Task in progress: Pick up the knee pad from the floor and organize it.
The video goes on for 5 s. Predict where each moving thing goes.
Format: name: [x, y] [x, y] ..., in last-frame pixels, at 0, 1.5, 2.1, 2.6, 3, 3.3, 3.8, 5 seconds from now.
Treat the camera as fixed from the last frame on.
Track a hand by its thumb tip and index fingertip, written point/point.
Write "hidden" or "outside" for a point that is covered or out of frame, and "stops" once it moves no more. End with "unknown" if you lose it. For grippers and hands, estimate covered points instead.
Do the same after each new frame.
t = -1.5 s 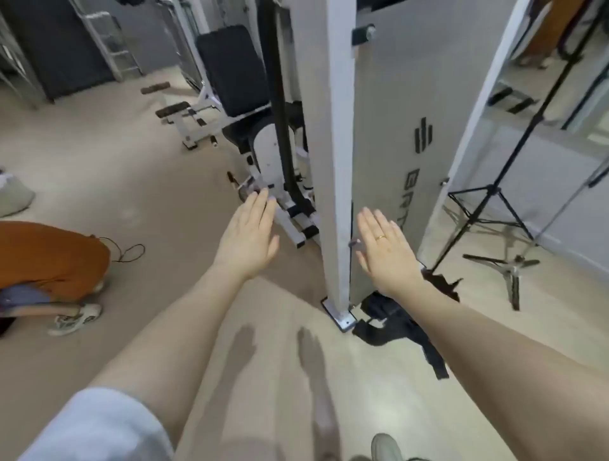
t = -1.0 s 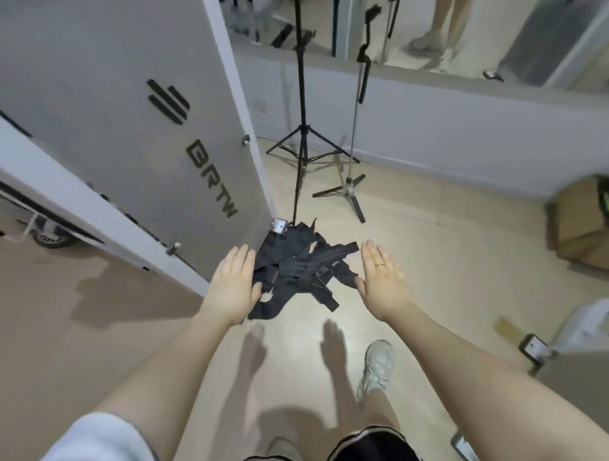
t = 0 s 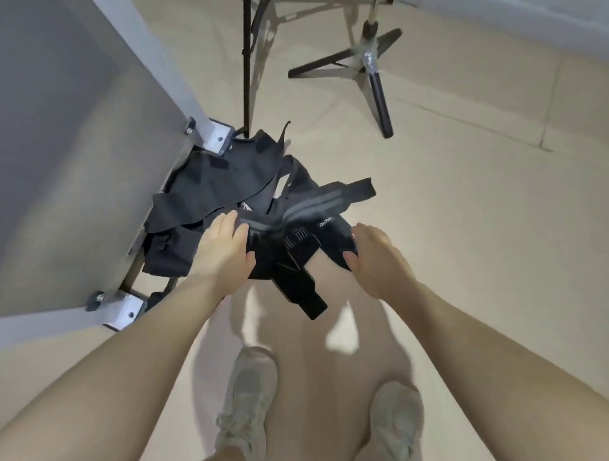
black wrap with grey stripes and white label: [309, 203] [364, 229] [373, 257] [370, 246] [374, 244] [390, 245] [451, 275] [458, 222]
black XUEYING wrap: [297, 280] [297, 280] [303, 291] [331, 271] [304, 245] stops
left hand: [249, 247]/[241, 216] [357, 271]/[365, 237] [299, 267]/[308, 252] [304, 283]/[319, 260] [271, 248]/[278, 225] [366, 217]/[367, 235] [459, 270]/[480, 251] [446, 217]/[436, 196]
right hand: [349, 249]/[356, 241] [372, 218]/[373, 198] [390, 247]/[392, 213] [384, 263]/[371, 233] [386, 250]/[374, 221] [401, 250]/[401, 216] [503, 265]/[481, 254] [497, 187]/[520, 168]

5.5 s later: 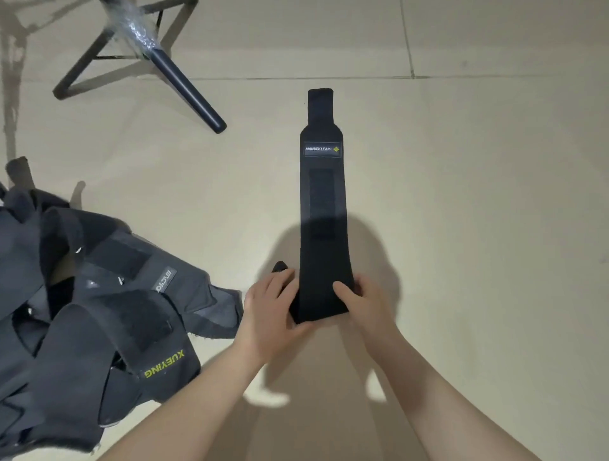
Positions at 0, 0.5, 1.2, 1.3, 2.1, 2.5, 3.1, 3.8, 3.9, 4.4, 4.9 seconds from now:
black wrap with grey stripes and white label: [324, 219] [327, 245] [327, 255] [323, 255] [286, 346] stops
black XUEYING wrap: outside outside outside outside outside outside outside [89, 321] [98, 324] [168, 293] [143, 346]
left hand: [319, 317]/[304, 283] [316, 315]/[310, 315] [316, 364]/[317, 302] [303, 335]/[302, 288] outside outside outside outside outside [19, 383]/[13, 401] outside
right hand: [337, 282]/[336, 279] [341, 292]/[350, 264] [313, 352]/[320, 300] [307, 334]/[313, 291] [55, 398]/[56, 363] [23, 381]/[10, 344] outside [88, 276]/[47, 305] [78, 296]/[43, 316] [153, 280]/[133, 295] [58, 321]/outside

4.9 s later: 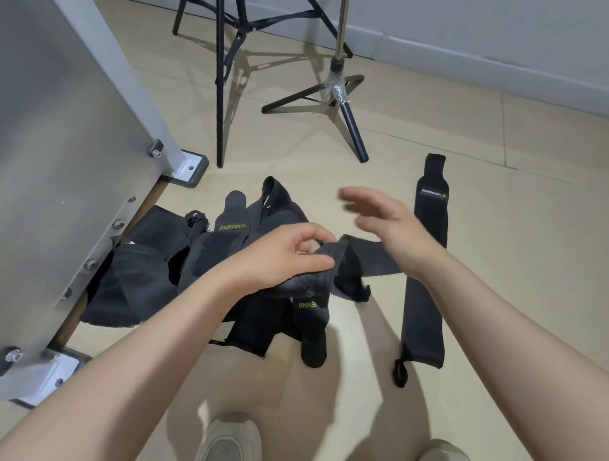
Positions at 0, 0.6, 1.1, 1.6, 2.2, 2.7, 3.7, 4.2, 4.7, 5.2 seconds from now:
black XUEYING wrap: [362, 257] [414, 218] [462, 278] [489, 270] [441, 243] [499, 240] [468, 248] [487, 277] [509, 290] outside
black XUEYING wrap: hidden hidden [410, 309] [457, 322] [425, 297] [453, 298] [406, 304] [422, 327] [465, 322] [517, 323]
left hand: [332, 261]/[340, 249] [375, 173]/[387, 194] [424, 275]/[414, 279] [496, 263]/[479, 268] [419, 285]/[431, 273] [459, 270]/[486, 268] [418, 271]/[427, 269] [474, 294]/[456, 294] [490, 278]/[473, 283] [551, 253]/[547, 269]
right hand: [355, 221]/[337, 194] [434, 201]/[412, 221] [529, 259]/[501, 251] [505, 282]/[474, 268] [469, 250]/[441, 242] [490, 253]/[507, 241] [481, 253]/[468, 246] [468, 271]/[469, 270] [511, 297]/[522, 284] outside

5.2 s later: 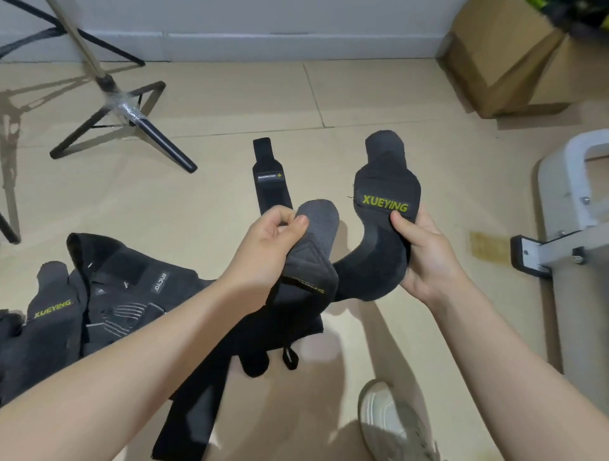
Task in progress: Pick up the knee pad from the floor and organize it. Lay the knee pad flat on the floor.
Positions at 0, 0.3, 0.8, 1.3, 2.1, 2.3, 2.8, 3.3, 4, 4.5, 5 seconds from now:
black XUEYING wrap: [383, 238] [413, 220] [357, 206] [339, 198] [329, 174] stops
black XUEYING wrap: [300, 290] [352, 283] [338, 253] [329, 245] [350, 234] [370, 233] [358, 288] [348, 279] [355, 277] [353, 271] [354, 270]
left hand: [304, 216]/[304, 232] [356, 190]/[363, 202] [326, 175]/[326, 180] [318, 179]/[318, 187] [332, 181]/[350, 201] [366, 208]/[358, 241] [361, 292]/[353, 295] [337, 254]/[334, 235] [345, 248]/[334, 226] [343, 247]/[333, 222] [365, 300]/[356, 266]
right hand: [386, 213]/[383, 186] [420, 190]/[414, 167] [357, 173]/[347, 157] [327, 213]/[333, 191] [371, 191]/[361, 192] [401, 180]/[395, 180] [364, 214]/[371, 217] [346, 209]/[349, 214] [339, 210]/[331, 193] [371, 230]/[365, 228] [389, 326]/[387, 309]

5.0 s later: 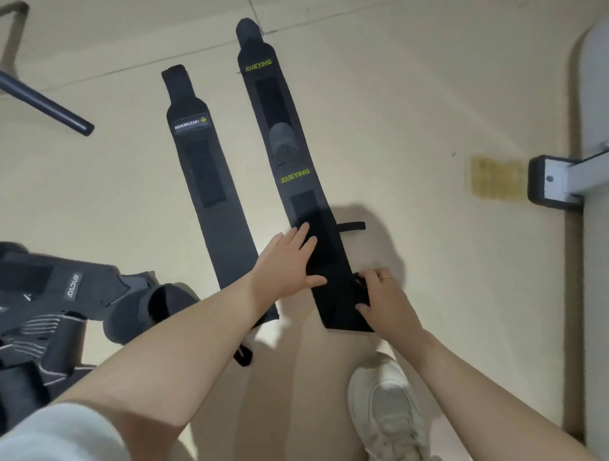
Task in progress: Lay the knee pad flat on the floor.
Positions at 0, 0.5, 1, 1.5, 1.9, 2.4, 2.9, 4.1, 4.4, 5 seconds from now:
black XUEYING wrap: [319, 233] [325, 253] [309, 227] stops
black XUEYING wrap: [147, 312] [147, 312] [136, 367] [159, 358] [153, 342] outside outside [100, 179] [71, 190] [71, 190]
black INCYO wrap: [73, 286] [73, 286] [73, 286] [73, 286] [73, 286] [73, 286] [73, 286] [73, 286] [87, 304] [50, 345]
left hand: [326, 275]/[316, 230] [321, 302]/[317, 236] [29, 359]/[62, 341] [49, 394]/[53, 349] [44, 387]/[65, 351] outside outside [122, 340]/[124, 294] [80, 340]/[75, 285] [24, 332]/[23, 313]
right hand: [359, 301]/[358, 280] [337, 364]/[342, 367] [160, 333]/[171, 344] [125, 346]/[116, 332] [131, 306]/[161, 297] outside outside [127, 238]/[137, 206] [84, 316]/[88, 274] [21, 329]/[15, 317]

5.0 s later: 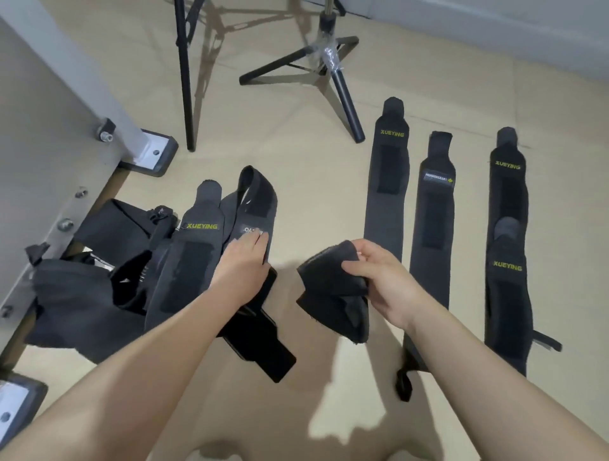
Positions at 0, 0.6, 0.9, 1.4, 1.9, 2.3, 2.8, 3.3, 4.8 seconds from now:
black INCYO wrap: [335, 290] [416, 351] [388, 355] [354, 309] [363, 308] [359, 313] [365, 317] [349, 239] [343, 198]
left hand: [268, 258]/[264, 241] [384, 273]/[409, 271] [393, 317]/[387, 315] [369, 277]/[386, 273] [364, 285]/[371, 281] [356, 291]/[378, 274] [359, 301]/[377, 289] [335, 300]/[338, 286] [329, 240]/[321, 233]
right hand: [337, 268]/[334, 256] [419, 309]/[407, 300] [397, 320]/[385, 308] [406, 292]/[361, 272] [412, 252]/[414, 235] [431, 231]/[380, 263] [420, 244]/[421, 234] [371, 147]/[367, 137] [345, 233]/[346, 242]

